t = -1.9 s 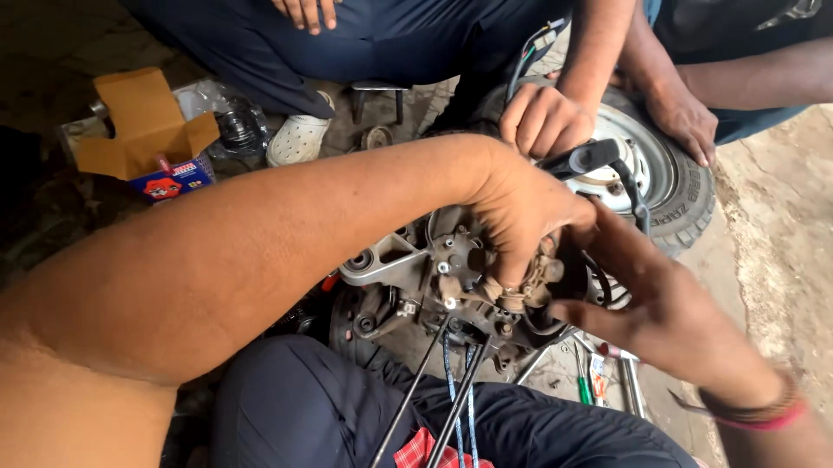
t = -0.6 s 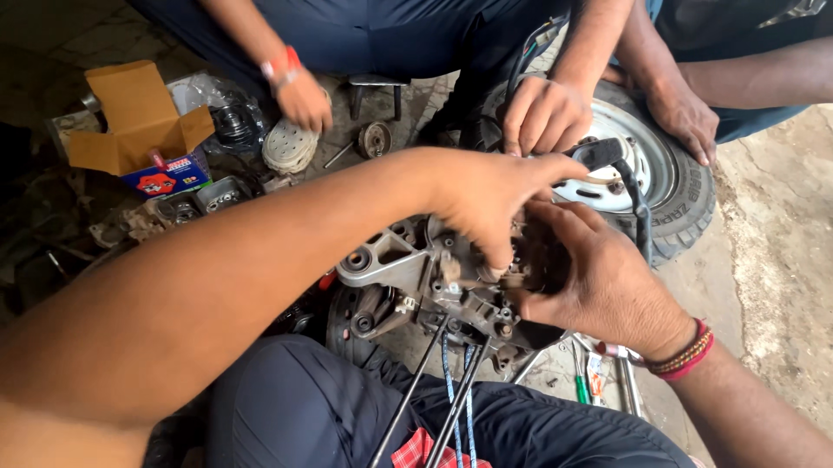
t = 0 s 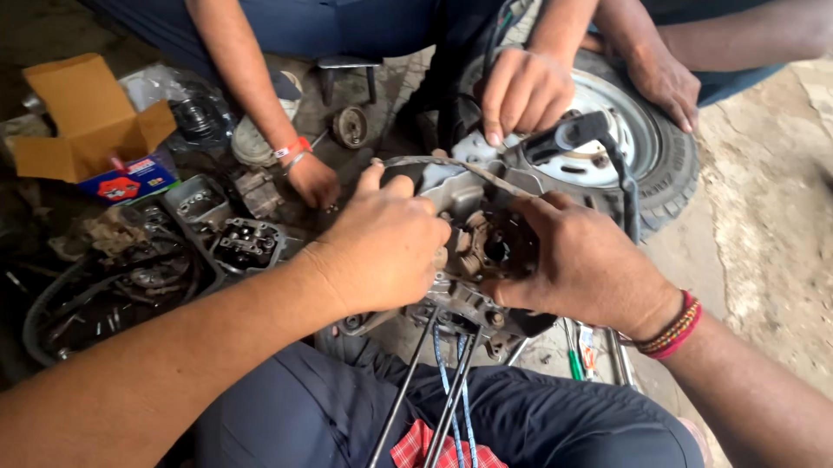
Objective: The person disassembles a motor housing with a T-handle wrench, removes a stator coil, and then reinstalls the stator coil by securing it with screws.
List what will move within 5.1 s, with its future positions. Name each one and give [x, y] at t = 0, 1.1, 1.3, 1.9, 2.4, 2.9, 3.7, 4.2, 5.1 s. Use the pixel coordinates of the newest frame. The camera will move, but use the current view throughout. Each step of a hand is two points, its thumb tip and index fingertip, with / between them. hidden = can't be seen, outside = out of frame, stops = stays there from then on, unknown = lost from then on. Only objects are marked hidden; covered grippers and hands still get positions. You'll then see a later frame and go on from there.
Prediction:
left hand: [428, 266]/[429, 250] [420, 245]/[418, 234] [421, 254]/[420, 238] [439, 252]/[438, 231] [569, 303]/[558, 287] [563, 290]/[567, 279] [577, 322]/[573, 277] [576, 325]/[596, 271] [510, 342]/[515, 298]
right hand: [492, 293]/[503, 196] [501, 293]/[502, 212] [514, 289]/[503, 217] [612, 258]/[611, 221] [603, 264]/[612, 247] [618, 272]/[626, 233] [598, 294]/[617, 265] [601, 298]/[611, 269] [617, 296]/[593, 288]

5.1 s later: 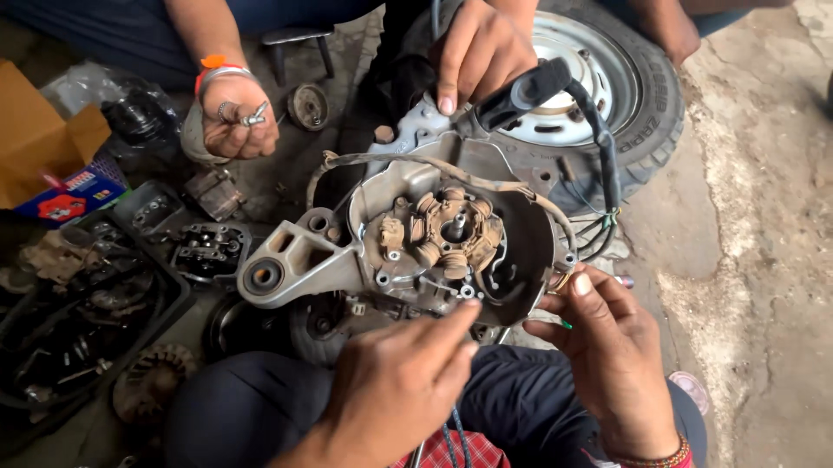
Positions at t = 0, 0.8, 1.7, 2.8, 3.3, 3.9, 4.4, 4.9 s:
small silver screw: hidden hidden hidden hidden [266, 182] [258, 178] [252, 172] [254, 151]
left hand: [470, 350]/[472, 302] [493, 344]/[488, 310] [469, 366]/[464, 315] [211, 163]/[256, 130] [220, 164]/[273, 142] [184, 158]/[251, 131] [210, 157]/[245, 126] [232, 163]/[254, 115]
right hand: [584, 282]/[561, 274] [551, 289]/[541, 284] [590, 309]/[567, 301] [502, 219]/[497, 201] [401, 159]/[395, 139] [257, 192]/[240, 169] [272, 185]/[253, 164] [273, 155]/[260, 146]

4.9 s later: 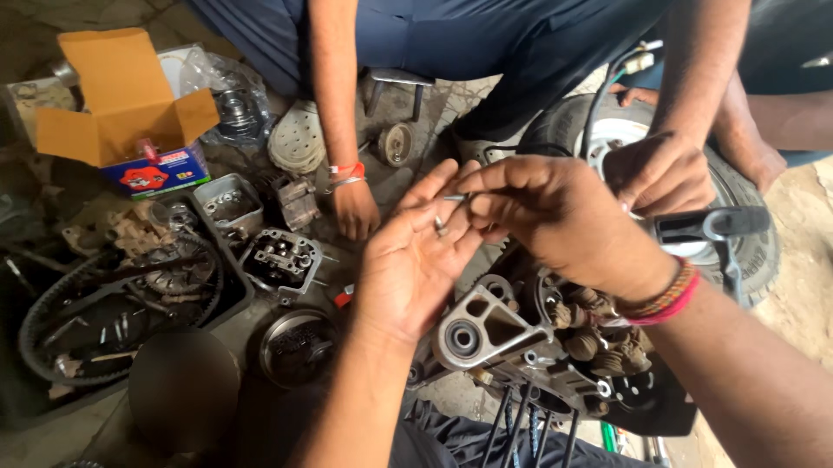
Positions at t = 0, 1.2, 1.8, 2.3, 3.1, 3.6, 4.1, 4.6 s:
small silver screw: [440, 226] [413, 226] [409, 226] [409, 225] [410, 221] [414, 218] [429, 226] [454, 226]
left hand: [427, 202]/[453, 159] [412, 197]/[429, 181] [409, 195]/[427, 179] [409, 194]/[429, 178] [411, 191]/[430, 175] [405, 190]/[433, 175] [428, 198]/[447, 170] [450, 195]/[461, 181]
right hand: [478, 209]/[459, 193] [630, 356]/[615, 329] [619, 351]/[615, 333] [613, 348]/[611, 326] [605, 347]/[615, 335] [599, 345]/[613, 333] [601, 347]/[612, 331] [602, 343]/[609, 323]

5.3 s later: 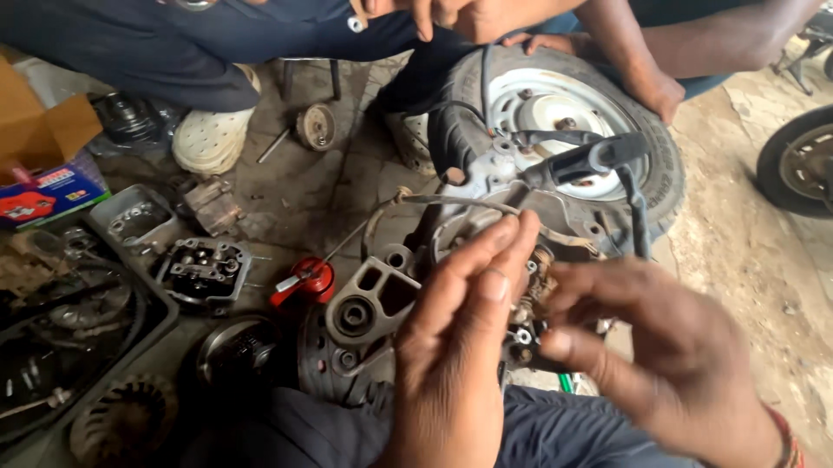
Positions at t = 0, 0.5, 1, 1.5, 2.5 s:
small silver screw: [497, 238] [603, 254] [543, 232] hidden hidden
left hand: [491, 281]/[514, 227] [538, 287]/[519, 232] [543, 312]/[496, 219] [540, 301]/[494, 204] [529, 276]/[512, 259]
right hand: [544, 339]/[551, 296] [618, 281]/[617, 272] [558, 252]/[553, 228] [548, 251]/[533, 229] [543, 248]/[542, 229]

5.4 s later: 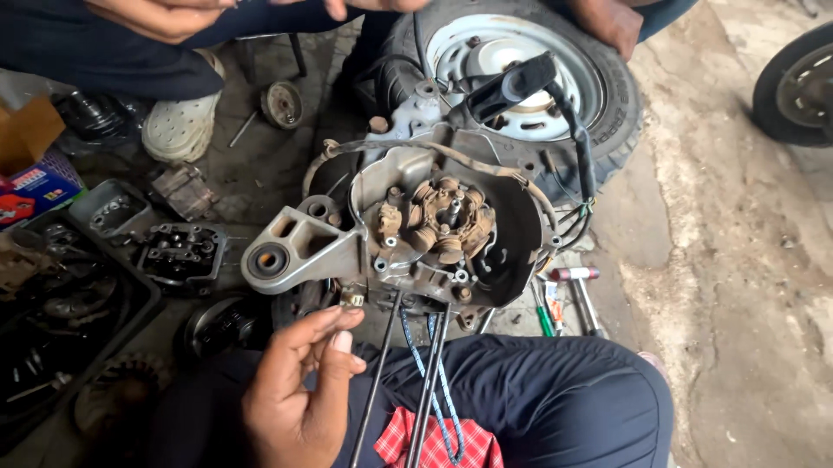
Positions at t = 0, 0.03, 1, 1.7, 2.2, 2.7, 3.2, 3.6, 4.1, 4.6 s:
metal T-handle wrench: hidden hidden [694, 155] [513, 58] [514, 71] [518, 70] [526, 84] [557, 63] [538, 51] [531, 57]
left hand: [345, 338]/[337, 309] [344, 337]/[336, 308] [637, 203]/[631, 184] [502, 149]/[494, 149] [521, 160]/[481, 138] [512, 168]/[484, 147] [500, 173]/[495, 154] [546, 126]/[543, 112] [526, 132]/[505, 123] [517, 125]/[509, 81]

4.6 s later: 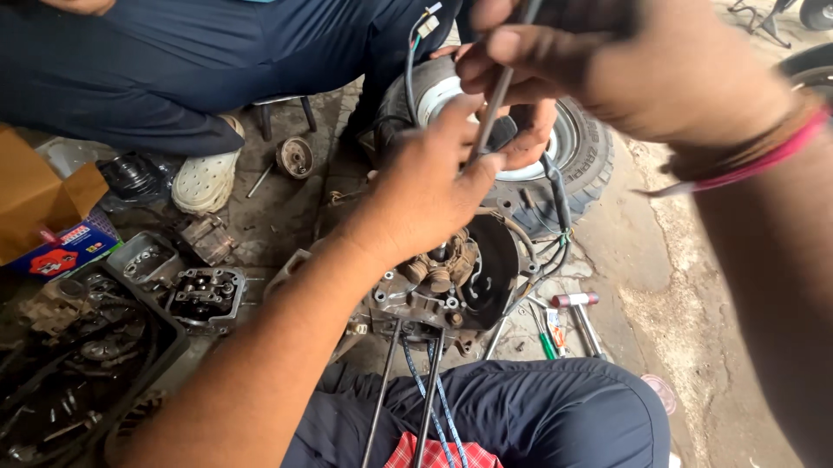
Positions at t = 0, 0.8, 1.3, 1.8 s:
metal T-handle wrench: [496, 104] [480, 115] [497, 122] [496, 109]
left hand: [493, 159]/[483, 123] [492, 160]/[482, 118] [492, 171]/[470, 163] [486, 170]/[477, 162]
right hand: [499, 41]/[486, 36] [474, 51]/[476, 52] [473, 41]/[479, 38] unknown

